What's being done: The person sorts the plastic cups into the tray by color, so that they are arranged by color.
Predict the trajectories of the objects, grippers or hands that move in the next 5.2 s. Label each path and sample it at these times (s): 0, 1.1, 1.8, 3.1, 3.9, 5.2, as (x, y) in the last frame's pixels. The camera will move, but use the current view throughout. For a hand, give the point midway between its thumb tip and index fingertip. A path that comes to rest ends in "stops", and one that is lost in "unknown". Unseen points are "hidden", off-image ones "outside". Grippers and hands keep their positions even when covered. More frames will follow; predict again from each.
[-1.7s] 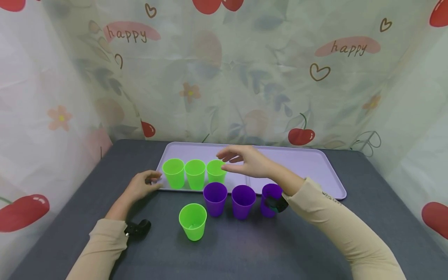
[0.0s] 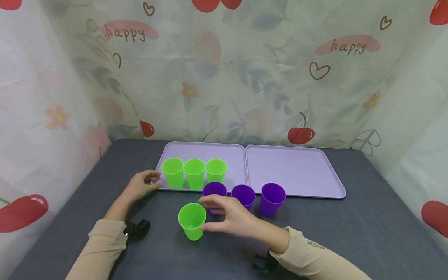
green plastic cup: (193, 221) (192, 221) (199, 217) (231, 189) (246, 173) (246, 163)
right hand: (201, 212) (191, 213) (198, 208) (232, 179) (246, 166) (246, 156)

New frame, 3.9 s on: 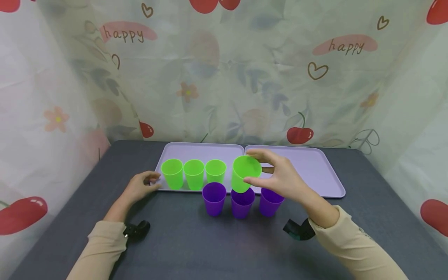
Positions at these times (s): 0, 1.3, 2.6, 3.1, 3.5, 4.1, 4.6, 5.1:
green plastic cup: (245, 173) (245, 163) (238, 167) (237, 171) stops
right hand: (245, 166) (245, 156) (236, 159) (235, 162) (234, 165) (234, 166) (235, 164) (251, 152)

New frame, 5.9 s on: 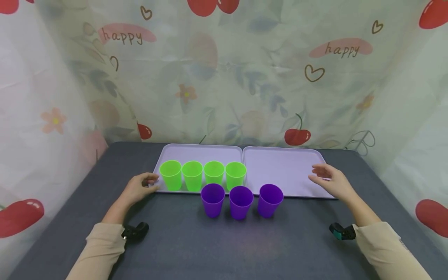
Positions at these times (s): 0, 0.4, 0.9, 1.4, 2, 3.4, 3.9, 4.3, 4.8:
purple plastic cup: (213, 200) (213, 200) (213, 200) (213, 200) (213, 200) (212, 196) (213, 186) (213, 180) (217, 168)
right hand: (307, 170) (327, 183) (329, 189) stops

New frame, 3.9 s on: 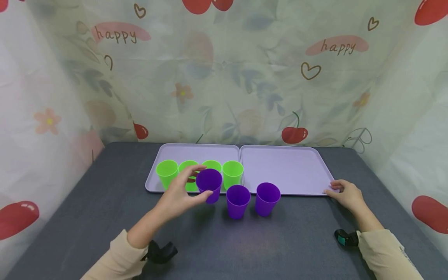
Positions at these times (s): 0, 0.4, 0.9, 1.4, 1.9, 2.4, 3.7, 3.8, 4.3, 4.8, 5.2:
purple plastic cup: (209, 186) (210, 179) (213, 168) (227, 158) (243, 159) (253, 161) (258, 174) stops
left hand: (210, 179) (210, 173) (213, 163) (226, 154) (242, 154) (252, 157) (258, 168) (258, 167) (256, 162) (246, 173) (240, 187)

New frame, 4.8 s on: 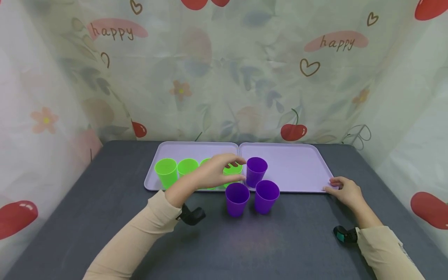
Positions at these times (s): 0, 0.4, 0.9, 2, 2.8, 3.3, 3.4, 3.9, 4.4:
purple plastic cup: (237, 200) (237, 200) (237, 200) (236, 196) (239, 183) (245, 172) (247, 169) (257, 159) (271, 157)
left hand: (245, 171) (239, 185) (239, 191) (238, 188) (240, 177) (247, 167) (248, 165) (258, 155) (272, 152)

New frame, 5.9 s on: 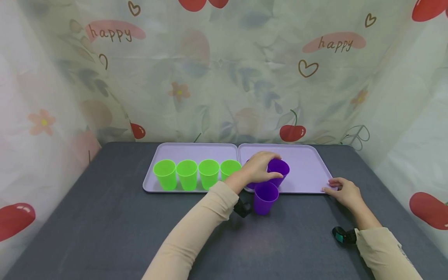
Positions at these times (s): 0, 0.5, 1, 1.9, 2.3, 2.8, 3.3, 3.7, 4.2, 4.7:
purple plastic cup: (265, 198) (265, 198) (265, 198) (265, 198) (265, 198) (265, 198) (266, 198) (265, 197) (266, 195) (272, 190)
left hand: (279, 166) (278, 166) (273, 162) (261, 186) (261, 189) (265, 190) (267, 190) (266, 189) (267, 187) (274, 184)

